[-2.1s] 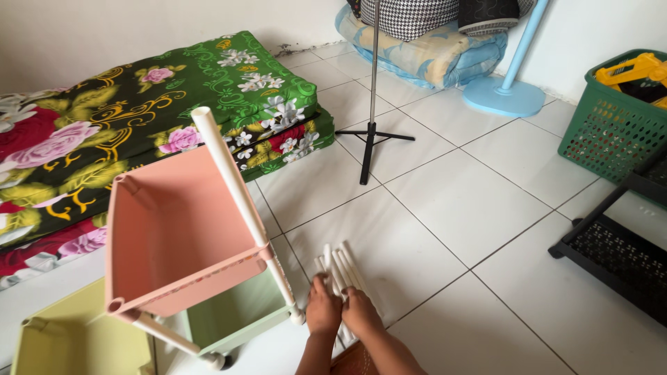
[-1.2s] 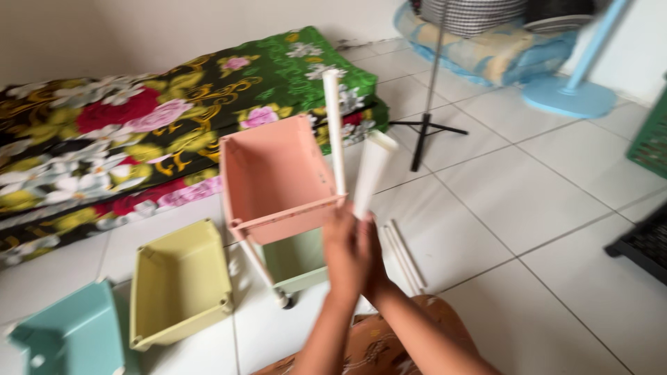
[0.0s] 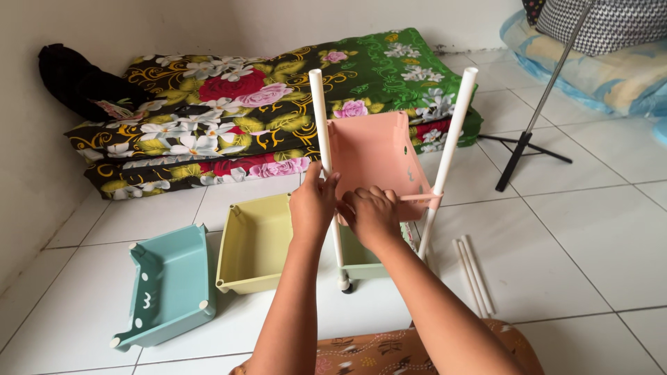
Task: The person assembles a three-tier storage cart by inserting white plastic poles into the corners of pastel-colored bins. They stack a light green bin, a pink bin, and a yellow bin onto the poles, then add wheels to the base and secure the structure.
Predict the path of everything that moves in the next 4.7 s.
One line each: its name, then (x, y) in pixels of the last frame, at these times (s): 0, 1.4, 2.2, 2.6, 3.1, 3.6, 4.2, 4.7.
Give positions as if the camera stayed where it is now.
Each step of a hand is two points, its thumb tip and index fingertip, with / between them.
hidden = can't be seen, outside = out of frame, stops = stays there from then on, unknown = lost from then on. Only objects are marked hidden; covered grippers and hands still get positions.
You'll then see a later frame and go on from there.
white plastic pole: (323, 135) (319, 147) stops
left hand: (337, 175)/(325, 169) (334, 120)/(341, 135) (336, 125)/(338, 147) (332, 125)/(338, 140) (330, 124)/(336, 140) (327, 128)/(329, 133) (336, 121)/(342, 135) (335, 122)/(344, 140)

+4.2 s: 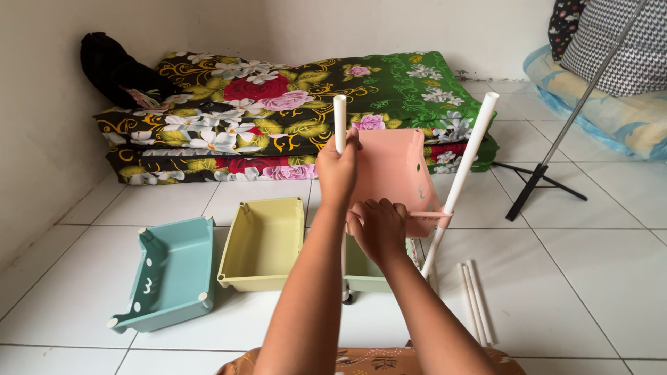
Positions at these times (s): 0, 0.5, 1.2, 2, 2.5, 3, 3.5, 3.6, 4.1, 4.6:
pink and green wheeled storage cart: (389, 197) (387, 195) (386, 196) (386, 195) (387, 187) (383, 190) (364, 187) (364, 190) (361, 200) (358, 197)
white plastic pole: (341, 153) (339, 151) (338, 152) (338, 151) (340, 145) (340, 145) (298, 122) (295, 124) (293, 119) (287, 106)
left hand: (355, 129)/(359, 143) (354, 130)/(361, 148) (354, 130)/(362, 145) (351, 137)/(354, 143) (381, 203)/(382, 178) (421, 207)/(410, 210) (362, 190)/(354, 203) (353, 193)/(347, 205) (322, 187)/(323, 198) (346, 216)/(344, 209)
right hand: (350, 213)/(358, 220) (348, 212)/(358, 221) (348, 213)/(357, 221) (349, 215)/(353, 216) (394, 233)/(416, 197) (439, 233)/(442, 200) (393, 229)/(389, 211) (389, 228)/(387, 208) (386, 220)/(397, 199) (373, 220)/(385, 201)

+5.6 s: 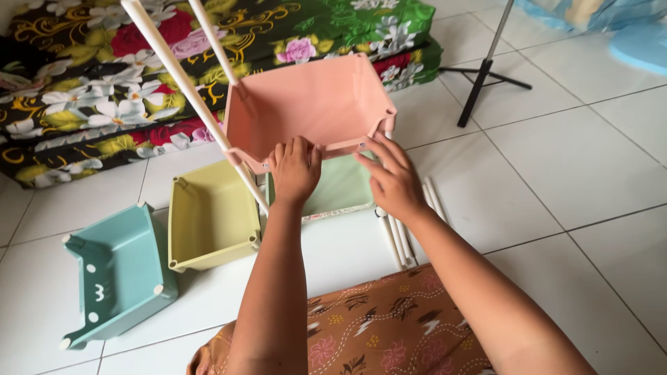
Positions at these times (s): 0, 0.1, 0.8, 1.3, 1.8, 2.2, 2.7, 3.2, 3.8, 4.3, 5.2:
pink and green wheeled storage cart: (307, 125) (312, 126) (312, 136) (303, 129) (299, 136) (307, 156) (310, 160) (302, 164) (299, 168) stops
white plastic pole: (215, 40) (240, 59) (240, 59) (253, 76) (242, 68) (247, 72) (198, 51) stops
white plastic pole: (403, 234) (403, 234) (405, 230) (419, 214) (419, 209) (420, 212) (469, 84) (395, 73) (387, 84) (388, 91) (394, 85)
left hand: (319, 148)/(310, 150) (322, 147)/(312, 146) (394, 250)/(384, 245) (393, 201)/(377, 186) (380, 193)/(376, 187) (374, 234)/(370, 227) (364, 230)/(371, 218) (380, 166)/(380, 161) (377, 170)/(377, 167) (402, 106)/(372, 67) (406, 76)/(402, 89)
right hand: (379, 175)/(363, 159) (393, 184)/(385, 168) (405, 250)/(414, 231) (413, 249)/(427, 238) (416, 235)/(429, 230) (419, 231)/(429, 226) (429, 153)/(425, 136) (386, 150)/(382, 136) (384, 161)/(380, 145) (388, 163)/(385, 149) (384, 171)/(384, 153)

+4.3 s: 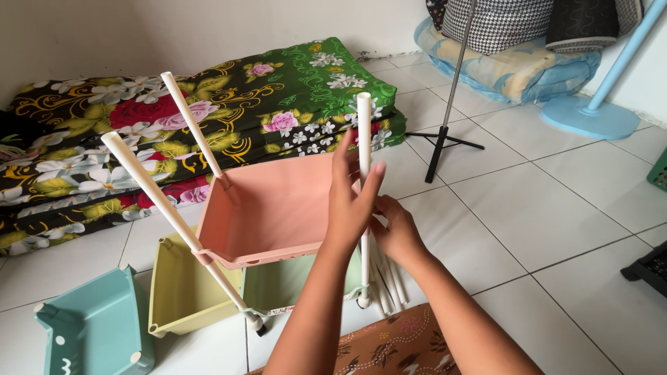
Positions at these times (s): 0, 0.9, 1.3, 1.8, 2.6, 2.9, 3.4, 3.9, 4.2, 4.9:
pink and green wheeled storage cart: (286, 224) (285, 223) (284, 222) (280, 222) (278, 220) (275, 221) (274, 223) (322, 203) (313, 208) (305, 220)
white plastic pole: (196, 128) (196, 128) (196, 128) (196, 128) (196, 128) (196, 128) (196, 128) (276, 90) (276, 90) (300, 98)
white plastic pole: (365, 156) (369, 155) (366, 155) (362, 156) (361, 153) (360, 154) (359, 156) (334, 167) (294, 186) (229, 196)
white plastic pole: hidden hidden hidden hidden (379, 270) (386, 270) (387, 273) (405, 240) (469, 178) (370, 134)
left hand: (377, 170)/(351, 139) (379, 145)/(377, 155) (375, 146)/(374, 152) (373, 148)/(372, 154) (372, 147)/(370, 161) (371, 149)/(370, 160) (373, 147)/(371, 161) (351, 152)/(346, 171) (310, 169)/(299, 187) (251, 174)/(253, 194)
right hand: (369, 217)/(366, 205) (366, 225)/(365, 209) (363, 224)/(363, 208) (369, 227)/(369, 209) (366, 318)/(368, 295) (379, 308)/(370, 295) (380, 300)/(381, 292) (391, 258)/(398, 253) (425, 207)/(445, 196) (356, 194)/(356, 178)

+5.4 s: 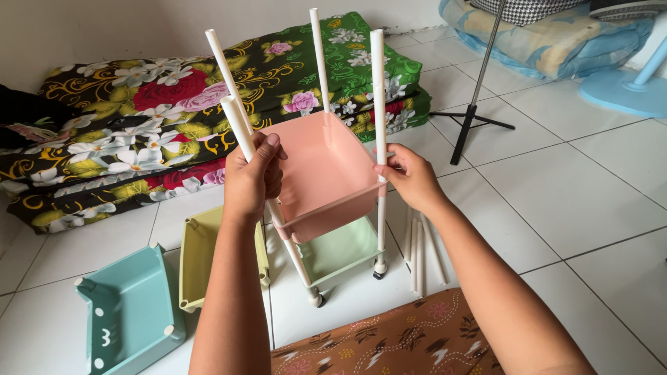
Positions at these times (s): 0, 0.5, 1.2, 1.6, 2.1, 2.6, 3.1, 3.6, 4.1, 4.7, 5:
pink and green wheeled storage cart: (325, 191) (323, 189) (316, 192) (314, 193) (312, 195) (311, 193) stops
white plastic pole: (379, 106) (382, 106) (386, 117) (385, 121) stops
left hand: (272, 137)/(276, 158) (270, 135)/(273, 155) (260, 134)/(266, 153) (263, 135)/(268, 153) (264, 132)/(269, 152) (261, 133)/(266, 151) (257, 129)/(260, 138) (252, 139)/(255, 142) stops
right hand: (377, 169)/(376, 156) (377, 171)/(375, 158) (372, 179)/(371, 166) (364, 123)/(374, 144) (365, 130)/(378, 149) (365, 135)/(384, 149) (355, 129)/(375, 148) (363, 123)/(370, 148) (359, 128)/(374, 152) stops

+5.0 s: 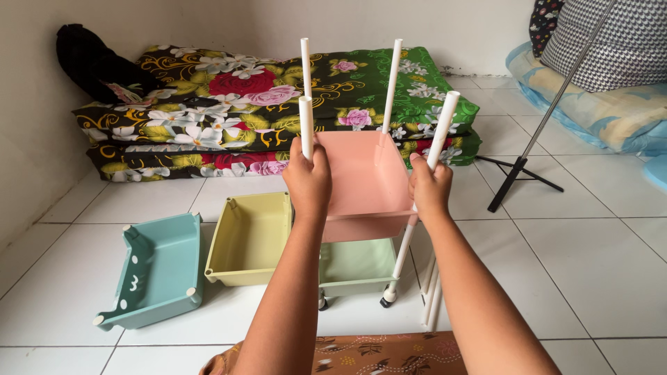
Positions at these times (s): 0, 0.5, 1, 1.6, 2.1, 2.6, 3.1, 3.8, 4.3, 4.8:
white plastic pole: (392, 86) (392, 86) (392, 86) (392, 86) (392, 86) (392, 86) (392, 86) (392, 86) (392, 86) (380, 108)
left hand: (315, 145)/(315, 145) (315, 146)/(312, 148) (315, 146)/(313, 150) (312, 143)/(309, 153) (312, 143)/(309, 152) (312, 146)/(310, 150) (321, 145)/(321, 144) (327, 141)/(326, 158) (325, 145)/(324, 153) (273, 210)/(279, 218)

